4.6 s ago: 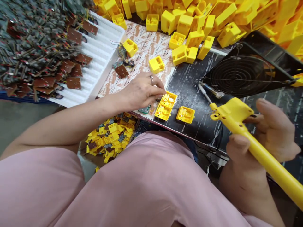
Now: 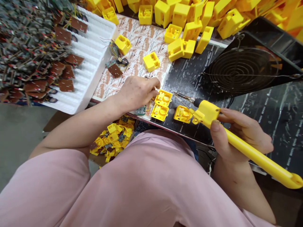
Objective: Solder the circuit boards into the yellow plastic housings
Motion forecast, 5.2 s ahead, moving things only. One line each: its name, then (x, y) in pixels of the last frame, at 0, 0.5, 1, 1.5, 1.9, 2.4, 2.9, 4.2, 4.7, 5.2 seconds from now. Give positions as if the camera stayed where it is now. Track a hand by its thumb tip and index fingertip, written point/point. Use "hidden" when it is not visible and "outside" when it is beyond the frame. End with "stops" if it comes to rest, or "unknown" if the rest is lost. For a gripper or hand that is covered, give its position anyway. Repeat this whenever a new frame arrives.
yellow soldering gun: (227, 134) (217, 133) (204, 130) (242, 132) (205, 110) (205, 105) (206, 109) (218, 100) (237, 131) hidden
yellow plastic housing: (151, 62) (151, 62) (151, 62) (151, 62) (154, 67) (164, 80) (170, 86) (168, 94) stops
wired circuit board assembly: (116, 69) (116, 69) (116, 69) (116, 69) (116, 69) (116, 69) (116, 69) (131, 90) (144, 96) hidden
left hand: (154, 91)/(156, 89) (157, 91)/(157, 93) (157, 92)/(157, 93) (157, 91)/(156, 93) (161, 78)/(161, 68) (164, 86)/(170, 74) (164, 79)/(174, 75) (132, 86)/(135, 85) (151, 87)/(153, 87) (159, 92)/(158, 95)
right hand: (207, 121)/(223, 107) (197, 122)/(208, 114) (184, 120)/(190, 125) (213, 134)/(226, 105) (184, 121)/(188, 111) (184, 119)/(189, 106) (181, 125)/(190, 106) (189, 101)/(191, 98) (221, 139)/(254, 100) unknown

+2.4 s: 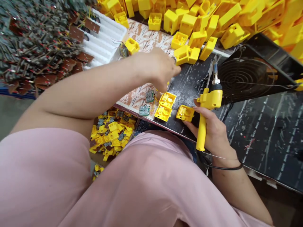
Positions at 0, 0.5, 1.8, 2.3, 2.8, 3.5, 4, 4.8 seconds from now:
yellow soldering gun: (207, 108) (208, 112) (219, 104) (236, 132) hidden hidden (212, 134) (211, 132)
yellow plastic housing: (168, 83) (174, 88) (172, 95) stops
wired circuit board assembly: (123, 70) (123, 70) (136, 90) (149, 96) hidden hidden hidden hidden
left hand: (168, 88)/(174, 77) (169, 81)/(178, 79) (138, 86)/(140, 86) (156, 88)/(157, 88) (163, 94)/(161, 96) stops
right hand: (185, 121)/(191, 108) (183, 126)/(193, 108) (192, 103)/(194, 101) (222, 138)/(253, 105) unknown

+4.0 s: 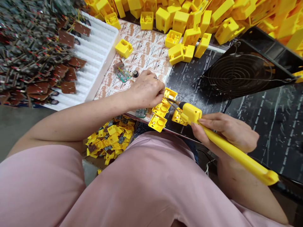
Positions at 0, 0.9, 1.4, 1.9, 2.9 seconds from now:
yellow soldering gun: (211, 134) (210, 132) (212, 130) (214, 129) (229, 133)
left hand: (160, 95)/(158, 98) (159, 95)/(158, 98) (159, 95)/(157, 98) (162, 90)/(163, 91) (162, 89)/(162, 92)

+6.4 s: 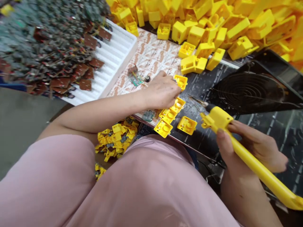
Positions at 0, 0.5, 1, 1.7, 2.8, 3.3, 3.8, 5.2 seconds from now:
yellow soldering gun: (234, 142) (245, 122) (188, 71) (250, 138) (225, 135) (235, 134) (219, 129) (218, 116)
yellow plastic housing: (180, 82) (180, 82) (178, 82) (180, 97) stops
wired circuit board assembly: (135, 77) (139, 80) (150, 84) (137, 80) (139, 78) (140, 77) (139, 80) (161, 90)
left hand: (171, 96)/(170, 98) (148, 69)/(152, 72) (146, 82)/(147, 83) (169, 95)/(173, 96) (170, 94)/(169, 96) (173, 93)/(171, 94) (174, 89)/(174, 92) (154, 71)/(162, 67)
right hand: (210, 128)/(225, 122) (228, 124)/(267, 106) (172, 88)/(175, 77) (227, 130)/(252, 101) (197, 123)/(208, 125) (212, 122)/(228, 111) (199, 119)/(211, 123) (191, 119)/(196, 112)

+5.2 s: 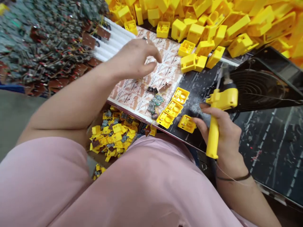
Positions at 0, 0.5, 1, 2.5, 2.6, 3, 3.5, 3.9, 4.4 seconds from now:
yellow soldering gun: (218, 113) (185, 102) (222, 113) (205, 115) (204, 115) (203, 114) (204, 114) (206, 116) (213, 121)
yellow plastic housing: (166, 119) (166, 119) (172, 121) hidden hidden hidden hidden hidden hidden
yellow plastic housing: (187, 124) (188, 123) (188, 123) (193, 120) stops
left hand: (153, 70)/(160, 65) (136, 64)/(141, 59) (158, 112)/(176, 97) (150, 115)/(148, 111) (150, 116)/(147, 110) (132, 117)/(136, 115) (138, 120)/(139, 114) (129, 124)/(132, 122) (156, 97)/(164, 90)
right hand: (190, 118)/(196, 110) (162, 120)/(172, 104) (186, 128)/(204, 114) (184, 126)/(195, 113) (184, 127)/(195, 113) (183, 127)/(194, 113) (184, 126)/(194, 114) (183, 128)/(194, 115) (185, 127)/(194, 121)

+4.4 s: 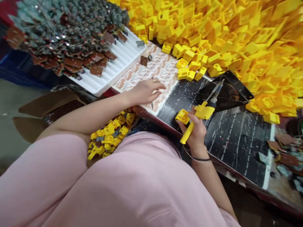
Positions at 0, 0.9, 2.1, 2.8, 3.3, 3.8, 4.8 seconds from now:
yellow soldering gun: (199, 115) (196, 114) (182, 103) (192, 112) (195, 113) (198, 110) hidden
yellow plastic housing: (183, 74) (169, 107) (171, 110) (177, 110) stops
yellow plastic housing: hidden hidden (155, 100) (169, 106) (166, 106) stops
wired circuit board assembly: (144, 61) (144, 61) (144, 61) (144, 61) (144, 61) (145, 54) (155, 82)
left hand: (158, 93)/(165, 90) (173, 102)/(167, 105) (154, 102)/(167, 94) (174, 105)/(176, 96) (144, 54)/(145, 50) (159, 41)/(155, 47) (164, 100)/(163, 104)
right hand: (178, 121)/(185, 115) (176, 121)/(184, 110) (167, 113)/(172, 103) (177, 121)/(183, 108) (180, 117)/(184, 111) (181, 116)/(185, 109) unknown

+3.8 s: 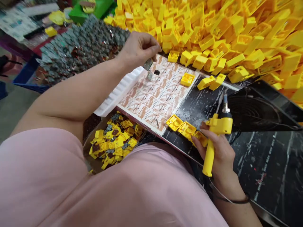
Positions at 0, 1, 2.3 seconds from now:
yellow soldering gun: (215, 132) hidden (222, 169)
wired circuit board assembly: (149, 66) (162, 94) (161, 93)
left hand: (162, 53)/(159, 59) (171, 117)/(171, 119) (171, 116)/(168, 118)

